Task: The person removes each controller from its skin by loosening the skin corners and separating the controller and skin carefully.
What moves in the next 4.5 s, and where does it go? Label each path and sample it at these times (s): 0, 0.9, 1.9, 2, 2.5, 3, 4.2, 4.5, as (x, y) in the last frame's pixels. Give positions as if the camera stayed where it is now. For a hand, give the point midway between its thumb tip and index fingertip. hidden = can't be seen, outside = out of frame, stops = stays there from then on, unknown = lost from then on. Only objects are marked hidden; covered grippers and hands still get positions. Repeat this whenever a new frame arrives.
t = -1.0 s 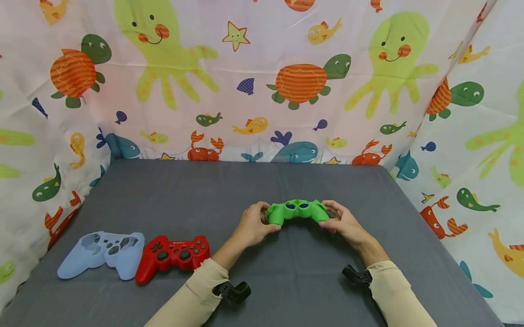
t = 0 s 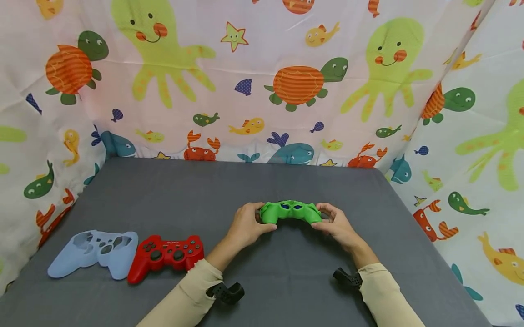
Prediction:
right hand: (314, 216) (308, 217) (309, 220) (309, 220) (307, 221) (308, 222) (303, 212) (302, 212)

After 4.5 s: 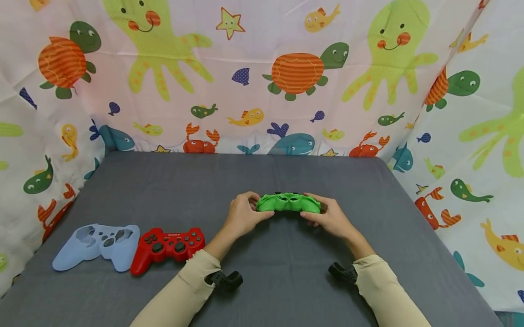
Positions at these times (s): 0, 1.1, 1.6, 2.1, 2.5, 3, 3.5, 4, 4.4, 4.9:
left hand: (269, 206) (272, 214) (272, 212) (270, 211) (269, 212) (270, 198) (269, 209) (271, 206) (276, 210) (284, 212)
right hand: (303, 203) (305, 201) (310, 207) (310, 210) (310, 212) (308, 200) stops

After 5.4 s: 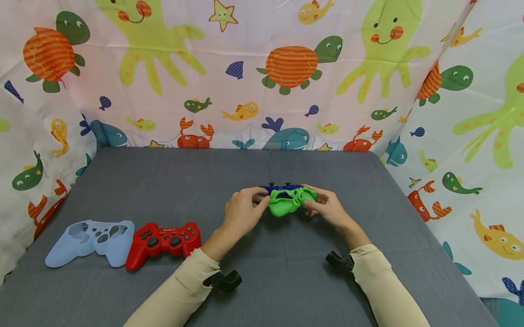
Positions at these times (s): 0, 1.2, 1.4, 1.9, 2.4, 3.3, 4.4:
green silicone controller skin: (291, 201) (289, 208) (288, 210) (288, 213) (288, 214) (288, 210) (308, 196)
left hand: (272, 195) (264, 193) (262, 193) (264, 196) (263, 198) (260, 194) (264, 197)
right hand: (304, 193) (303, 198) (302, 199) (301, 202) (302, 202) (304, 209) (315, 196)

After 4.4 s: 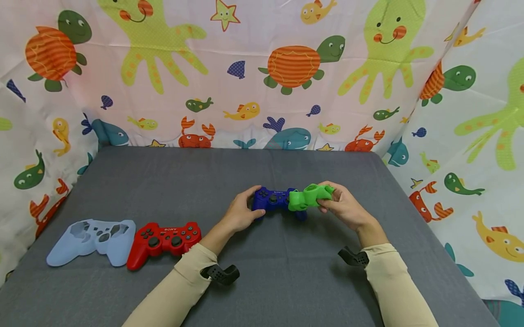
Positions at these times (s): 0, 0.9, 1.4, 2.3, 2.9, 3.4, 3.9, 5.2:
green silicone controller skin: (309, 196) (304, 197) (298, 197) (286, 190) (281, 192) (280, 195) (280, 191) (283, 191)
left hand: (266, 197) (267, 192) (280, 197) (268, 186) (263, 188) (264, 191) (261, 189) (259, 196)
right hand: (316, 197) (310, 197) (305, 197) (301, 187) (303, 185) (304, 195) (305, 188) (306, 189)

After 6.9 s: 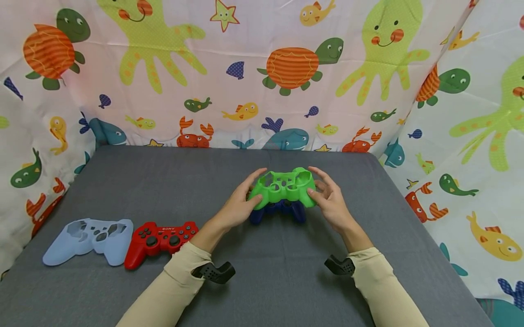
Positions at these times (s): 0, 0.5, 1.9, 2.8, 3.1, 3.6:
green silicone controller skin: (282, 186) (285, 185) (311, 197) (330, 206) (336, 209) (346, 216)
left hand: (268, 181) (266, 180) (290, 193) (310, 202) (317, 206) (328, 215)
right hand: (309, 178) (311, 178) (335, 191) (351, 198) (357, 202) (365, 208)

